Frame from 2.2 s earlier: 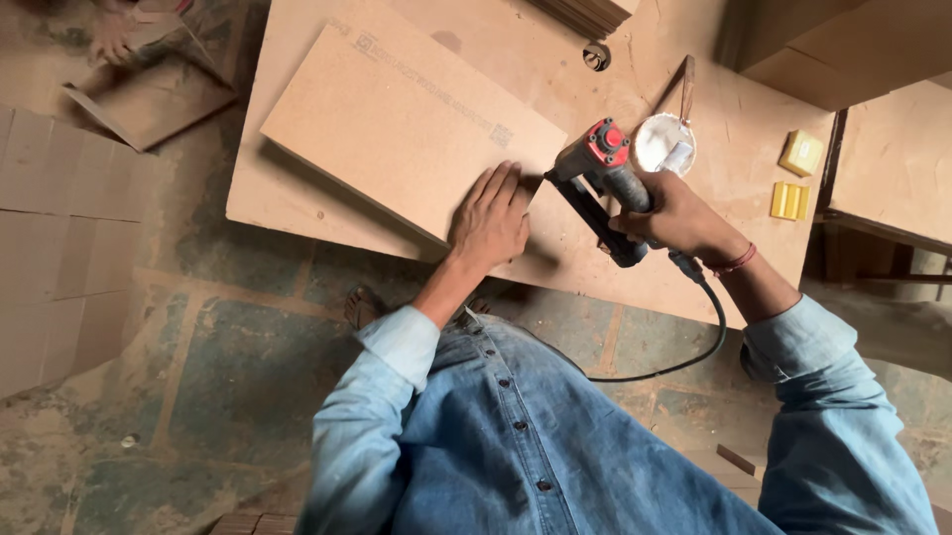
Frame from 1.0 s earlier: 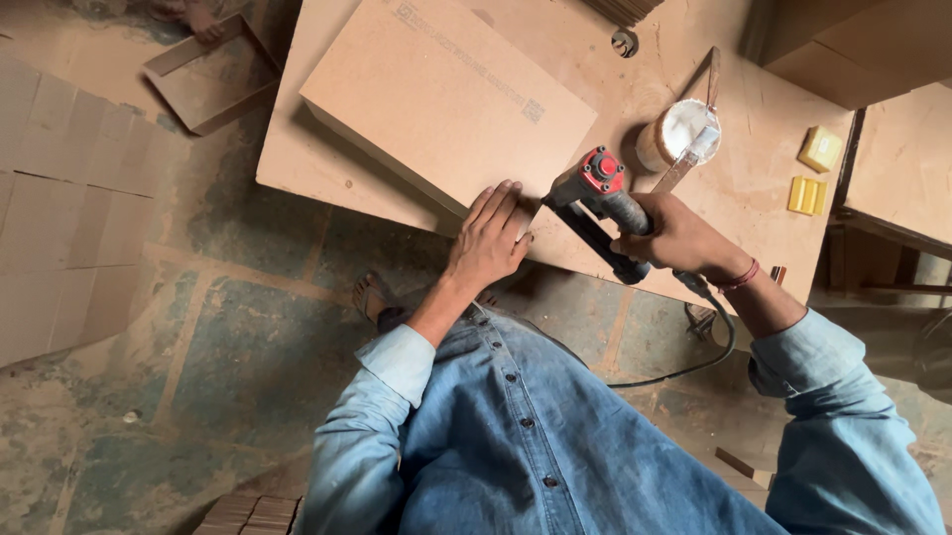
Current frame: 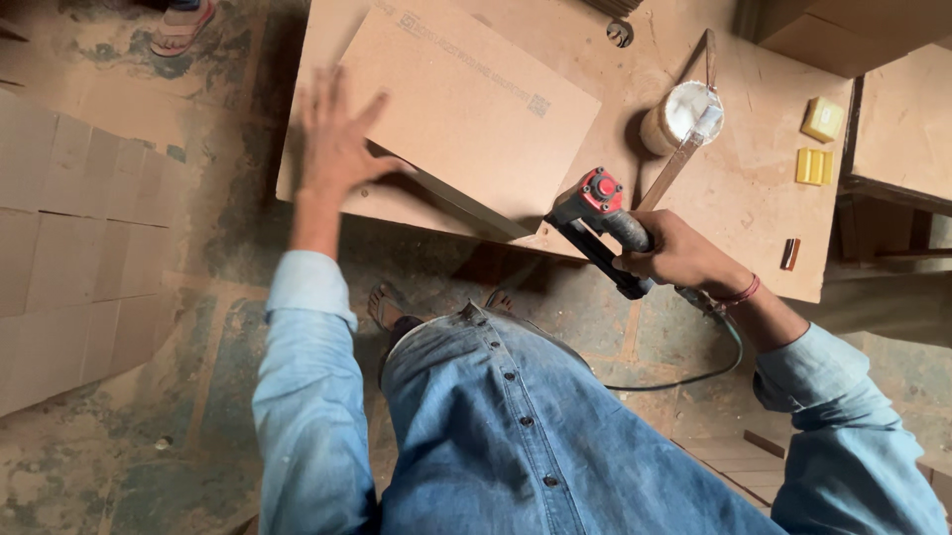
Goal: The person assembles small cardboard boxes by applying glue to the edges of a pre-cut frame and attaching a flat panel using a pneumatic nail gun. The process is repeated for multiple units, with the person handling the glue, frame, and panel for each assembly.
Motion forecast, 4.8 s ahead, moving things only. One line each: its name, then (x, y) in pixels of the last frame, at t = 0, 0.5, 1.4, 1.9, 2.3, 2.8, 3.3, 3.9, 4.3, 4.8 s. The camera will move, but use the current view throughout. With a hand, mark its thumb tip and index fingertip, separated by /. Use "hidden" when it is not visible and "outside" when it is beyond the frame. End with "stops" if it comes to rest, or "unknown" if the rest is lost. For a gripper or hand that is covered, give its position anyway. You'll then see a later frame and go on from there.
red and black pneumatic nail gun: (601, 227) (668, 220) (664, 226) (614, 231) (602, 228) (533, 244) (504, 252) (442, 260) stops
brown box with printed stamp: (467, 116) (498, 141) (491, 157) (490, 149) (489, 149) (482, 145) (475, 145) (461, 143) stops
left hand: (412, 169)/(388, 89) (496, 228)/(453, 179) (566, 211)/(579, 194) (528, 211)/(525, 183) (509, 209)/(512, 183) (431, 230)/(432, 205) (388, 234)/(387, 210) (340, 224)/(347, 212) (341, 221)/(347, 211) (344, 233)/(346, 216)
right hand: (621, 264)/(611, 243) (664, 242)/(665, 228) (660, 251)/(660, 233) (612, 257)/(608, 235) (592, 253)/(591, 234) (521, 274)/(524, 260) (484, 281)/(492, 272) (415, 292)/(424, 275) (415, 294)/(424, 277) (421, 294)/(431, 280)

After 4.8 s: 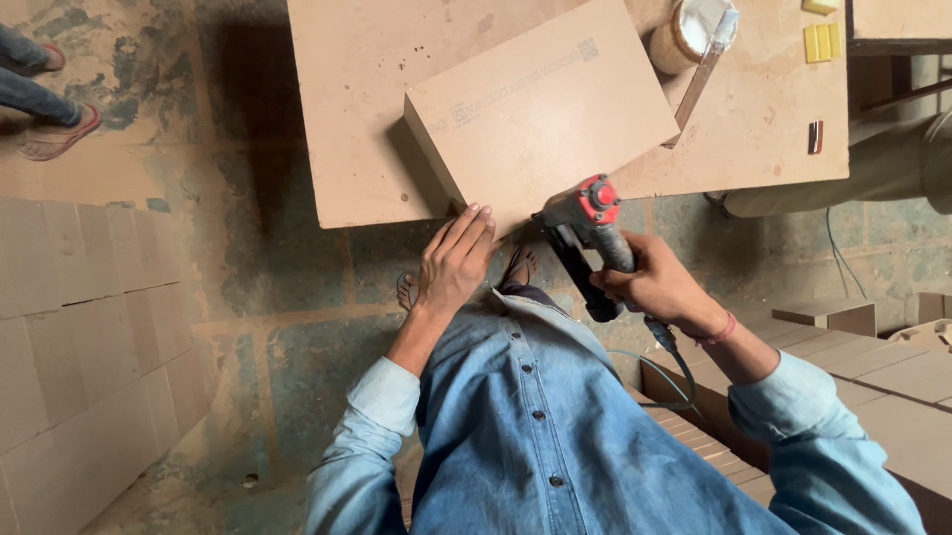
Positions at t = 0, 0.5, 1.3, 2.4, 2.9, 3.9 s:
red and black pneumatic nail gun: (588, 238) (772, 170) (827, 75) (785, 100) stops
brown box with printed stamp: (540, 117) (567, 108) (625, 34) outside stops
open rectangular box frame: hidden hidden hidden outside outside (609, 89)
left hand: (492, 239)/(490, 223) (512, 207)/(471, 189) (599, 163)/(570, 136) (613, 14)/(601, 28) (629, 119)/(613, 115) (512, 174)/(495, 163)
right hand: (600, 278)/(599, 262) (777, 191)/(776, 171) (876, 62)/(858, 63) outside outside (787, 81)/(799, 67)

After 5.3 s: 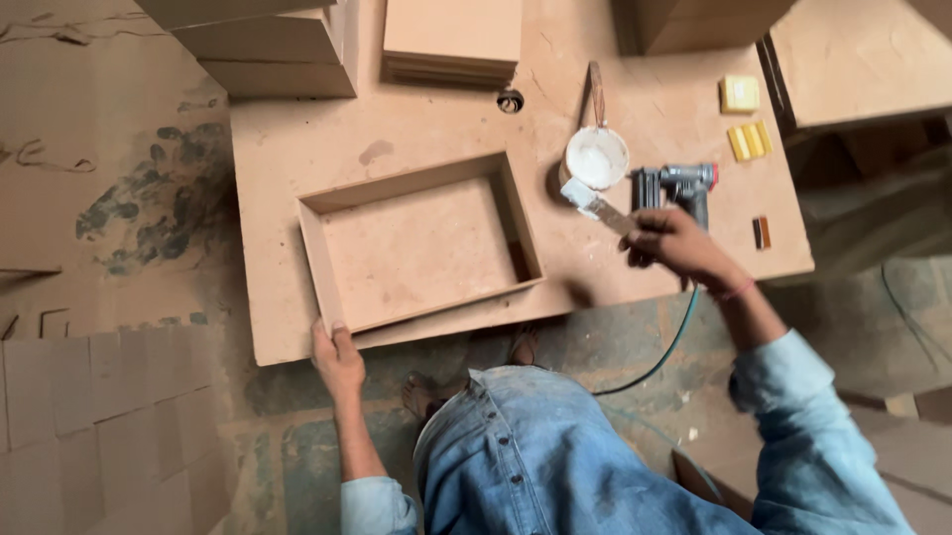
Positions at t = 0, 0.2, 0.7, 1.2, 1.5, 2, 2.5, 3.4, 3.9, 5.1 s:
open rectangular box frame: (421, 242) (416, 248) (410, 257) (402, 255) (402, 255) (401, 260) (381, 270) (376, 288) (376, 274) (415, 234)
wooden glue spreader stick: (610, 217) (566, 287) (542, 304) (392, 349) (352, 367) (555, 286) (517, 303) (549, 306) (505, 206) (545, 275)
left hand: (337, 324)/(330, 311) (338, 326)/(331, 315) (319, 344)/(321, 327) (269, 361)/(291, 342) (260, 361)/(285, 344) (295, 283)/(297, 264) (311, 315)/(282, 305) (315, 271)/(323, 238) (385, 295)/(374, 268) (411, 326)/(394, 312)
right hand: (627, 232)/(621, 242) (576, 312)/(569, 290) (537, 359)/(532, 319) (401, 396)/(385, 357) (380, 399)/(350, 364) (555, 310)/(553, 288) (536, 324)/(518, 299) (555, 324)/(549, 298) (523, 219)/(503, 195) (548, 295)/(552, 267)

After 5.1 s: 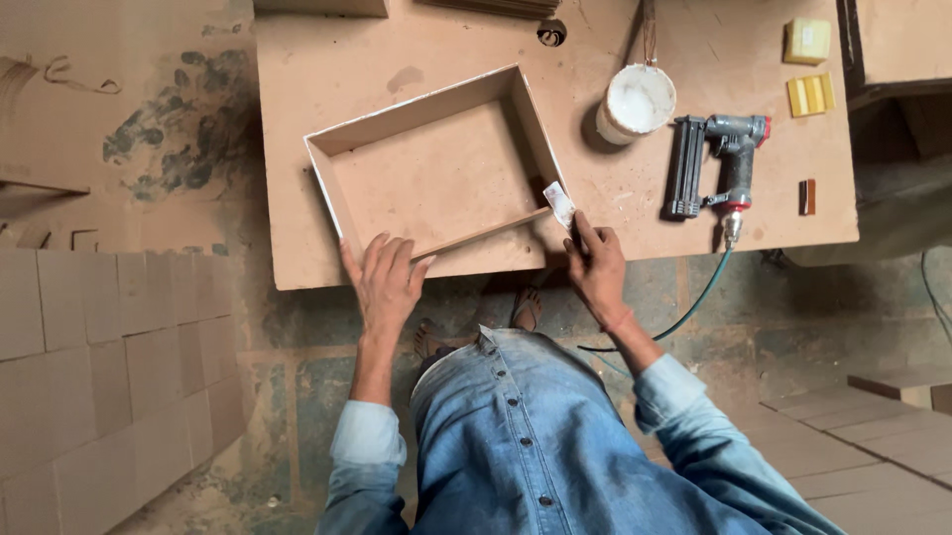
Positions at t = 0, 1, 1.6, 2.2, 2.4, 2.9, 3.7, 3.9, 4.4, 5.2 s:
open rectangular box frame: (436, 168) (442, 169) (442, 169) (442, 169) (442, 169) (442, 169) (447, 189) (444, 193) (441, 188) (437, 176)
plain flat brown panel: hidden hidden outside outside outside outside (403, 155) (404, 158) (414, 157) (436, 157)
wooden glue spreader stick: (568, 220) (390, 289) (636, 134) (624, 151) stops
left hand: (426, 263)/(410, 246) (308, 309)/(302, 298) (341, 254)/(336, 244) (363, 270)/(352, 263) (349, 298)/(338, 294) (340, 246)/(323, 233) (409, 261)/(339, 221) (409, 260)/(346, 223) (379, 270)/(350, 249) (365, 257)/(340, 238)
right hand: (569, 242)/(577, 213) (435, 318)/(409, 282) (633, 141)/(623, 141) outside outside outside (544, 146)/(549, 124) (535, 151)/(538, 134) (563, 208)/(565, 193) (634, 180)/(650, 150)

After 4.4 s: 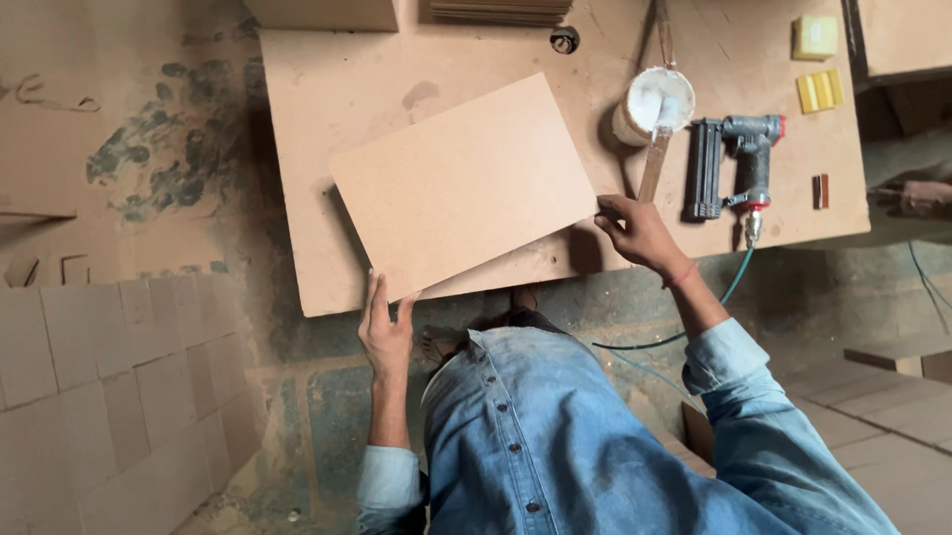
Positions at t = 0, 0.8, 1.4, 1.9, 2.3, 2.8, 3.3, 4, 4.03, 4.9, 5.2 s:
red and black pneumatic nail gun: (736, 163) (736, 163) (741, 185) (664, 245) (657, 242) (640, 247) (605, 257) (542, 273) (542, 274) (480, 286) (479, 288)
plain flat brown panel: (464, 186) (477, 178) (475, 179) (459, 191) (450, 199) (450, 202) (436, 207) (405, 216) (404, 218) (349, 238) (351, 237)
left hand: (412, 294)/(381, 275) (395, 281)/(369, 263) (389, 286)/(367, 265) (402, 282)/(378, 262) (408, 282)/(382, 261) (411, 282)/(384, 259) (417, 281)/(389, 258) (411, 281)/(394, 258) (411, 281)/(394, 259) (393, 281)/(390, 255) (404, 292)/(391, 259)
right hand: (599, 219)/(600, 203) (671, 186)/(689, 156) (743, 186)/(741, 189) (653, 285)/(660, 269) (643, 283)/(645, 263) (624, 294)/(626, 268) (587, 303)/(590, 280) (518, 325)/(525, 309) (517, 326)/(524, 310) (446, 346)/(455, 335) (447, 349)/(457, 339)

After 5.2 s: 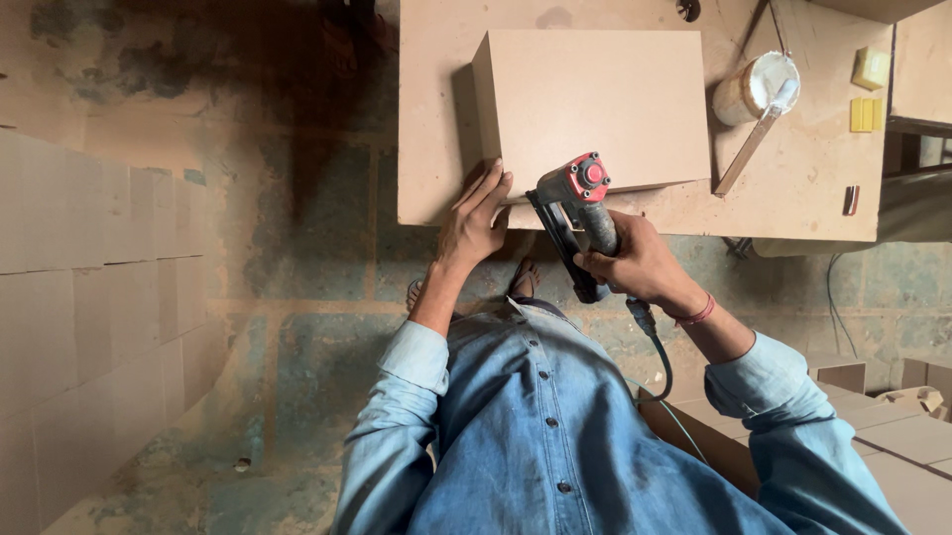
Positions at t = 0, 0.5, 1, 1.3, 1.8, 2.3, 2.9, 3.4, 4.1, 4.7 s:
red and black pneumatic nail gun: (576, 220) (748, 177) (689, 222) (740, 178) (726, 129) (757, 115) (757, 93) (752, 92) (742, 125) (727, 159)
open rectangular box frame: (588, 120) (588, 126) (521, 133) hidden hidden hidden hidden hidden hidden hidden
plain flat brown panel: (598, 110) (593, 114) (524, 123) (519, 126) (530, 125) (529, 128) (532, 127) (529, 124) (553, 106) (563, 110)
left hand: (503, 212)/(508, 173) (524, 186)/(497, 157) (431, 117)/(421, 71) (491, 12)/(443, 7) (521, 13)/(460, 12) (507, 3)/outside (508, 4)/outside (510, 1)/outside (653, 170)/(647, 142) (644, 207)/(632, 181)
right hand: (581, 259)/(592, 252) (719, 203)/(725, 199) (691, 253)/(694, 244) (732, 208)/(735, 197) (728, 160)/(725, 146) (760, 147)/(759, 135) (766, 126)/(769, 118) (768, 125)/(771, 115) (759, 154)/(750, 139) (750, 187)/(737, 167)

